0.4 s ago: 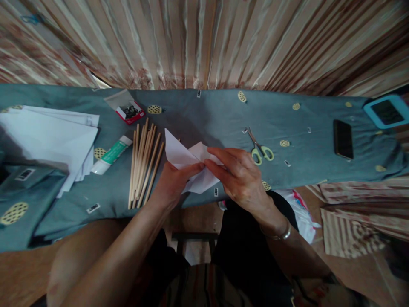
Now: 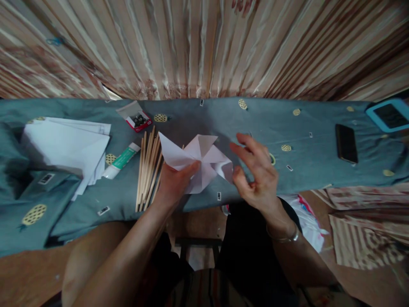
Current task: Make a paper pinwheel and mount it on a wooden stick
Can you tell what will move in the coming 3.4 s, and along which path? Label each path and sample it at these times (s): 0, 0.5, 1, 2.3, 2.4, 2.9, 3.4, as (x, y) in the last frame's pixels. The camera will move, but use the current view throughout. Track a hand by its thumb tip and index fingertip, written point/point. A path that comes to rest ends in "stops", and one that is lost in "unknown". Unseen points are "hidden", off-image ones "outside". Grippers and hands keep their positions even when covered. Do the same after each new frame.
white paper pinwheel: (201, 161) (172, 145) (179, 149) (185, 146) (190, 139) (191, 146) (186, 145)
small metal thumbtack: hidden (220, 155) (220, 155) (242, 151) (245, 150) (216, 137) (199, 153)
left hand: (202, 162)/(195, 158) (177, 147)/(170, 143) (181, 150)/(172, 146) (185, 150)/(175, 145) (189, 144)/(178, 139) (191, 151)/(182, 147) (187, 147)/(178, 144)
right hand: (237, 166)/(230, 146) (246, 150)/(240, 148) (220, 156)/(217, 155) (238, 154)/(240, 151) (240, 154)/(242, 148) (220, 143)/(222, 139) (202, 158)/(197, 154)

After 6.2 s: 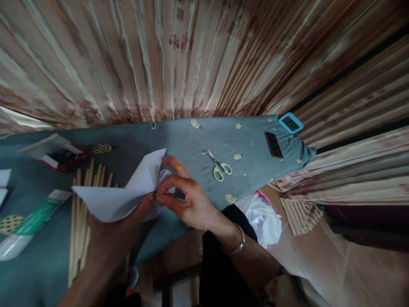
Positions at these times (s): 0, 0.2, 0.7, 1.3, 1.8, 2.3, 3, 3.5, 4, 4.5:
right hand: (152, 206)/(157, 201) (159, 202)/(160, 201) (158, 203)/(158, 204) (158, 203)/(158, 204) (155, 203)/(158, 203) (159, 201)/(161, 197) (153, 207)/(156, 202) (154, 203)/(157, 203) (157, 200)/(159, 202) (156, 200)/(158, 202)

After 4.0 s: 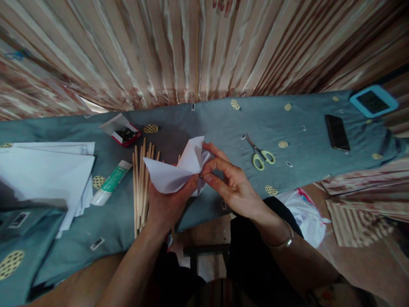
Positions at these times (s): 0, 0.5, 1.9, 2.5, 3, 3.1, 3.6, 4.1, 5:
white paper pinwheel: (195, 172) (195, 171) (195, 171) (196, 173) (203, 177) (203, 177) (202, 175) (202, 173) (199, 170)
left hand: (197, 176)/(186, 172) (199, 176)/(186, 172) (202, 178)/(187, 170) (205, 180)/(186, 169) (208, 186)/(196, 175) (209, 186)/(195, 175) (205, 183)/(194, 177) (203, 179)/(196, 175) (200, 176)/(194, 173)
right hand: (202, 177)/(203, 179) (201, 177)/(203, 179) (201, 179)/(205, 174) (201, 177)/(214, 161) (207, 184)/(211, 181) (207, 184)/(211, 182) (206, 182)/(211, 183) (205, 180)/(207, 174) (204, 175)/(206, 176)

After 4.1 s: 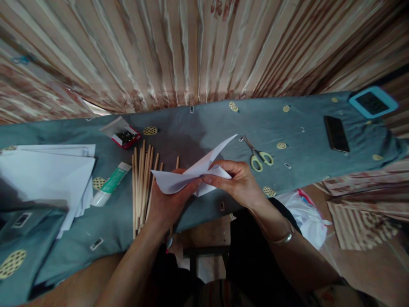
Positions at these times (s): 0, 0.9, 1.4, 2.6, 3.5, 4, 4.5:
right hand: (202, 181)/(204, 176) (201, 177)/(203, 178) (199, 177)/(202, 178) (200, 174)/(202, 177) (202, 176)/(201, 173) stops

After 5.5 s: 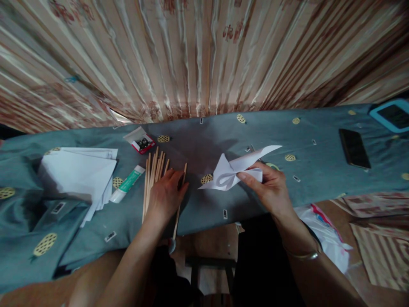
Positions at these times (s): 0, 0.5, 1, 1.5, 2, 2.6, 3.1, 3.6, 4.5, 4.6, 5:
white paper pinwheel: (235, 173) (216, 192) (221, 204) (223, 200) (224, 200) (224, 202) stops
thin wooden stick: (180, 200) (189, 186) (199, 194) (204, 192) stops
left hand: (184, 182)/(185, 177) (198, 184)/(200, 181) (201, 192)/(207, 189) (204, 193)/(210, 188) (203, 194)/(210, 189) (203, 194)/(211, 189) (203, 193)/(210, 191) (204, 193)/(208, 192) (202, 193)/(204, 194) stops
right hand: (237, 174)/(238, 175) (223, 192)/(216, 193) (234, 198)/(221, 190) (236, 194)/(222, 187) (235, 194)/(224, 187) (236, 194)/(225, 188) (236, 195)/(226, 188) (235, 196)/(224, 189) stops

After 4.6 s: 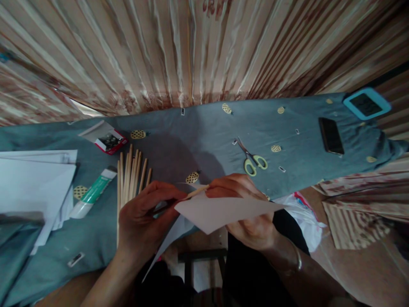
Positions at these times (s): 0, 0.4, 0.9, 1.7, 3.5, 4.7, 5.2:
white paper pinwheel: (206, 211) (206, 213) (206, 214) (208, 212) (208, 213) (203, 200) (212, 196)
thin wooden stick: (183, 200) (183, 200) (183, 200) (183, 200) (160, 196) (175, 177) (183, 175)
left hand: (183, 201)/(186, 202) (184, 200)/(185, 203) (184, 201)/(186, 203) (182, 200)/(187, 202) (174, 191)/(175, 184) (177, 182)/(185, 168) (179, 184)/(189, 179)
right hand: (219, 201)/(207, 197) (221, 201)/(206, 198) (221, 202)/(206, 198) (220, 201)/(207, 199) (220, 198)/(200, 205) (222, 186)/(203, 178) (226, 182)/(213, 172)

